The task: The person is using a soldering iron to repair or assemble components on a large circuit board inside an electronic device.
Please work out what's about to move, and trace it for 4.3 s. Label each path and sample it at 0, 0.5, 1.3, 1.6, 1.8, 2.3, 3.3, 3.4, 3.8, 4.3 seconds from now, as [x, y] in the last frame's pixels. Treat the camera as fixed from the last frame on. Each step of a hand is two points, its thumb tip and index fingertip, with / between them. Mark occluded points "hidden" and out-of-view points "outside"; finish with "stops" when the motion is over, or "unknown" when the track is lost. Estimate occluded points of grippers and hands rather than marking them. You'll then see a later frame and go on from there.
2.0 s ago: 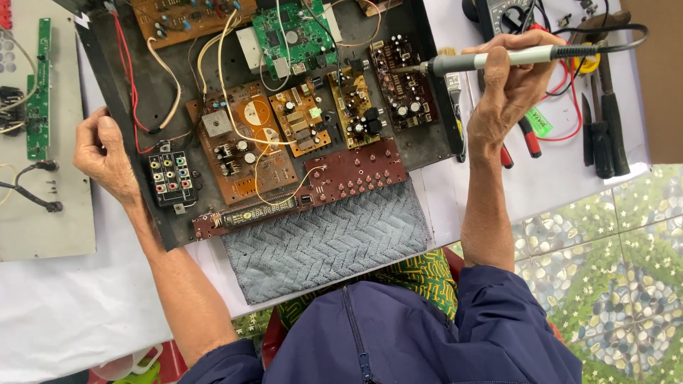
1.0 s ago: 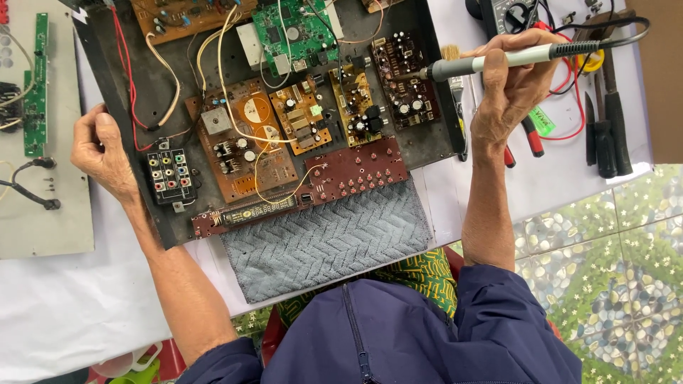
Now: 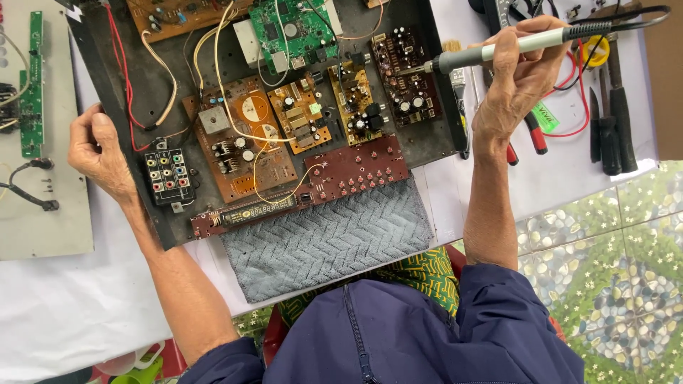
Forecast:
right hand: [509, 32]/[520, 36] [529, 31]/[538, 30] [517, 36]/[526, 35] [511, 34]/[522, 35] [513, 32]/[524, 32] [517, 28]/[530, 22] [525, 35]/[536, 36] [517, 35]/[533, 36] [525, 31]/[535, 33] [518, 32]/[527, 33]

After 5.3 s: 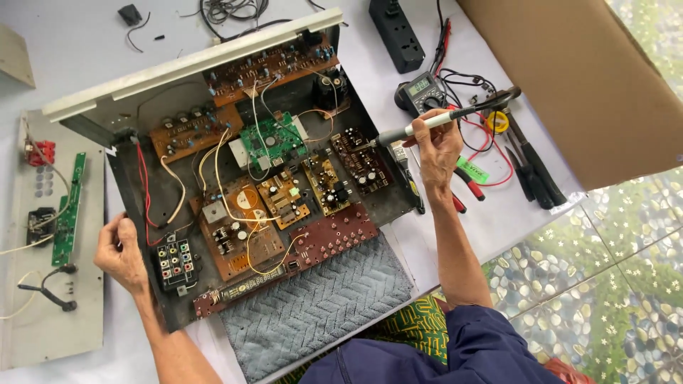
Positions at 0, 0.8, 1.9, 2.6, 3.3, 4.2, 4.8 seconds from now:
white and gray soldering iron: [420, 126] [415, 128] [396, 149] [381, 162] [379, 164] [375, 174] [358, 197]
right hand: [415, 121]/[419, 119] [421, 116]/[424, 120] [399, 136]/[404, 137] [379, 153]/[385, 151] [378, 154]/[384, 152] [374, 168]/[377, 165] [359, 194]/[362, 189]

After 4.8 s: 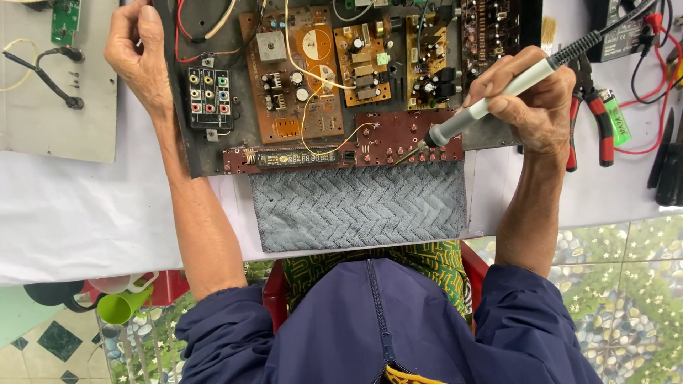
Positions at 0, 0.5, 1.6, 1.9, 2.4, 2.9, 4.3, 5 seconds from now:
white and gray soldering iron: [486, 106] [489, 105] [543, 82] [554, 77] [594, 67] [569, 76] [551, 78] [536, 83]
right hand: [493, 101]/[496, 95] [502, 95]/[503, 90] [560, 63]/[560, 61] [575, 57]/[574, 58] [623, 37]/[609, 45] [598, 45]/[587, 55] [578, 47]/[567, 57] [561, 53]/[551, 66]

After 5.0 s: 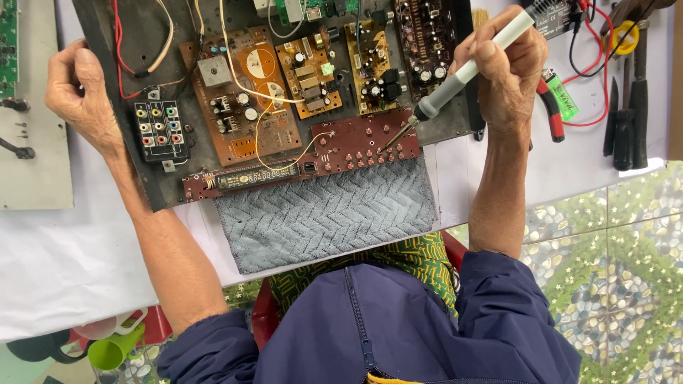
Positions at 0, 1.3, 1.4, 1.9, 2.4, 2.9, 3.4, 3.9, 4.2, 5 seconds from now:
white and gray soldering iron: [467, 73] [458, 82] [452, 82] [447, 82] [439, 83] [437, 84] [434, 91] [443, 89] [448, 85] [456, 64]
left hand: [82, 53]/[93, 47] [82, 55]/[96, 49] [82, 55]/[97, 51] [81, 54]/[96, 52] [80, 53]/[97, 61] [77, 50]/[98, 69] [78, 48]/[98, 71] [78, 54]/[98, 59] [76, 51]/[96, 69] [92, 56]/[97, 48]
right hand: [482, 42]/[479, 54] [473, 61]/[468, 58] [466, 63]/[462, 58] [461, 64]/[460, 59] [453, 69]/[451, 62] [450, 69]/[448, 62] [447, 74]/[445, 68] [458, 70]/[454, 67] [461, 66]/[457, 64] [464, 50]/[461, 58]

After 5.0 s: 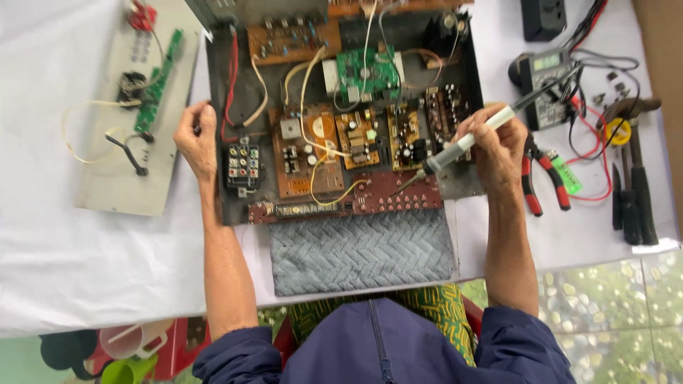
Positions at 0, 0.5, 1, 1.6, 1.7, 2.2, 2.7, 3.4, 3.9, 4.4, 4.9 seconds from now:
white and gray soldering iron: [467, 141] [473, 121] [514, 90] [529, 87] [542, 85] [541, 93] [525, 95] [520, 96] [523, 97] [524, 100] [511, 103]
right hand: [473, 131]/[471, 137] [491, 101]/[487, 104] [531, 81]/[528, 82] [551, 83]/[548, 82] [562, 82]/[557, 84] [558, 80]/[554, 84] [537, 82]/[536, 85] [534, 88]/[538, 86] [539, 86]/[541, 89] [539, 89]/[541, 92] [524, 91]/[526, 95]

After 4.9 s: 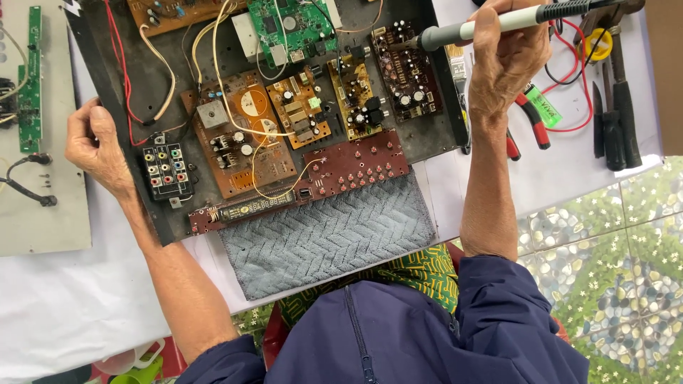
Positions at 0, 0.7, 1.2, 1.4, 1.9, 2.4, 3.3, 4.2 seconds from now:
white and gray soldering iron: [475, 29] [467, 28] [479, 30] [478, 28] [486, 22] [472, 34] [487, 23] [491, 27]
right hand: [491, 8]/[493, 13] [486, 4]/[489, 15] [491, 4]/[495, 15] [491, 4]/[493, 14] outside/[505, 11] [485, 12]/[489, 22] [507, 1]/[503, 10] [508, 5]/[509, 13]

